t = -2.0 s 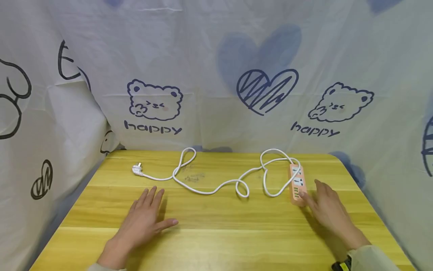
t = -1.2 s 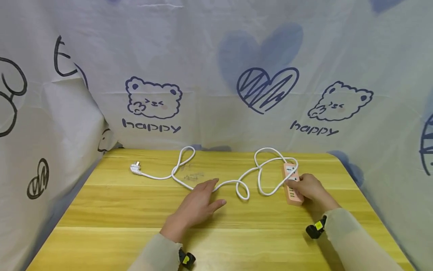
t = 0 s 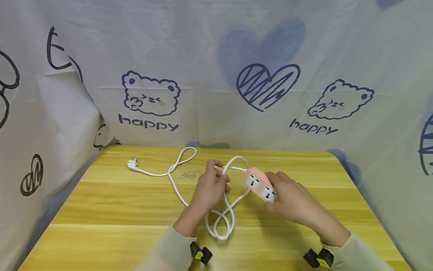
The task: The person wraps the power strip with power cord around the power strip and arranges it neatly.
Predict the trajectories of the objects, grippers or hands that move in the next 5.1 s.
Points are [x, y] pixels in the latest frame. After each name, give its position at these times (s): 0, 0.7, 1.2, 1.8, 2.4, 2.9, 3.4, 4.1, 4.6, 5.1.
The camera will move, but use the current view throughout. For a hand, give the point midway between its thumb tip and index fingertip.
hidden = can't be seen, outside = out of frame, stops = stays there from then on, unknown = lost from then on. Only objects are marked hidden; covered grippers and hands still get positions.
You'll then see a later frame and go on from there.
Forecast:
pink power strip with white cord: [264, 187] [290, 159] [283, 165] [284, 159] [258, 228] [261, 201] [281, 154] [316, 147] [336, 147] [338, 154]
left hand: [221, 168] [197, 161] [220, 154] [241, 177] [231, 194] [236, 186] [227, 185] [220, 187] [194, 176] [163, 175]
right hand: [260, 189] [285, 163] [274, 162] [273, 152] [247, 222] [246, 193] [272, 149] [306, 137] [324, 139] [323, 146]

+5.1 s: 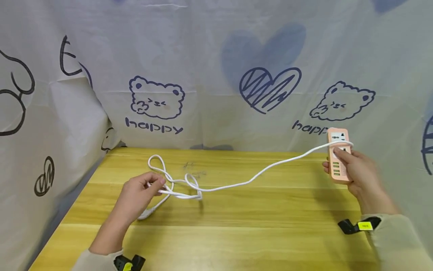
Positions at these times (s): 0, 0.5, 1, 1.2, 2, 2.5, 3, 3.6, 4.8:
pink power strip with white cord: [340, 155] [283, 159] [268, 163] [266, 161] [282, 166] [265, 203] [254, 239] [253, 202] [267, 204]
left hand: [168, 176] [214, 159] [244, 167] [244, 178] [217, 187] [220, 183] [234, 186] [232, 184] [228, 212]
right hand: [326, 147] [274, 151] [265, 158] [266, 158] [278, 165] [260, 202] [249, 232] [250, 197] [264, 199]

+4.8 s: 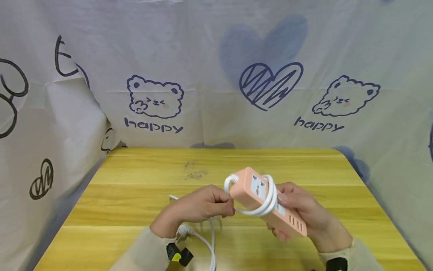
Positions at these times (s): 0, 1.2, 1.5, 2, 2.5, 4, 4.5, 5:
pink power strip with white cord: [269, 203] [253, 214] [257, 199] [269, 176] [278, 169] [259, 234] [255, 186] [268, 172]
left hand: [229, 211] [241, 195] [243, 190] [236, 191] [229, 187] [227, 197] [228, 179] [232, 191]
right hand: [266, 198] [252, 211] [254, 192] [264, 172] [275, 165] [254, 229] [253, 185] [268, 168]

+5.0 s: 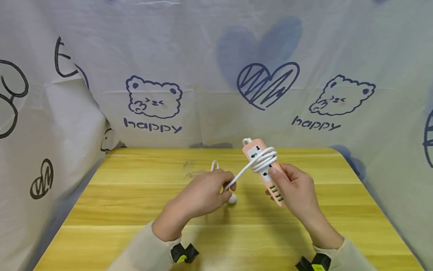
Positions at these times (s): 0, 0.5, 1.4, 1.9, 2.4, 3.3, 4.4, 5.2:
pink power strip with white cord: [265, 170] [257, 176] [266, 175] [270, 193] [292, 178] [277, 170] [272, 173] [300, 155]
left hand: [230, 189] [238, 193] [239, 195] [237, 205] [228, 193] [195, 162] [195, 152] [216, 184]
right hand: [265, 166] [258, 171] [264, 171] [267, 188] [287, 171] [273, 163] [270, 166] [299, 149]

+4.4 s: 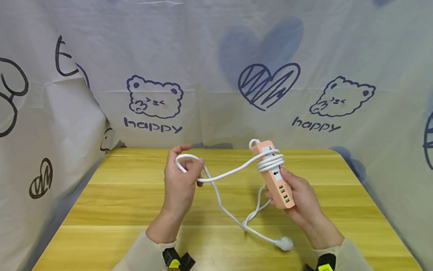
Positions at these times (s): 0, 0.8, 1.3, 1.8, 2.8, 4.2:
pink power strip with white cord: [273, 174] [301, 157] [303, 168] [261, 248] [276, 189] [242, 229]
left hand: [196, 153] [217, 185] [215, 186] [220, 179] [239, 198] [239, 201]
right hand: [271, 167] [300, 150] [296, 162] [257, 234] [273, 184] [244, 224]

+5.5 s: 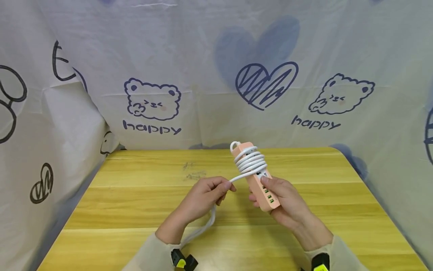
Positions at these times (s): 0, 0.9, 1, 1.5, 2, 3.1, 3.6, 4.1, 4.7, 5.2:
pink power strip with white cord: [256, 175] [320, 146] [326, 145] [332, 140] [290, 148] [253, 209] [232, 214] [253, 161] [280, 142] [282, 179]
left hand: [230, 184] [203, 194] [195, 199] [167, 183] [193, 154] [222, 198] [225, 172] [234, 177] [229, 178] [221, 177]
right hand: [251, 176] [314, 143] [321, 142] [327, 137] [286, 148] [256, 204] [234, 208] [257, 161] [282, 142] [289, 172]

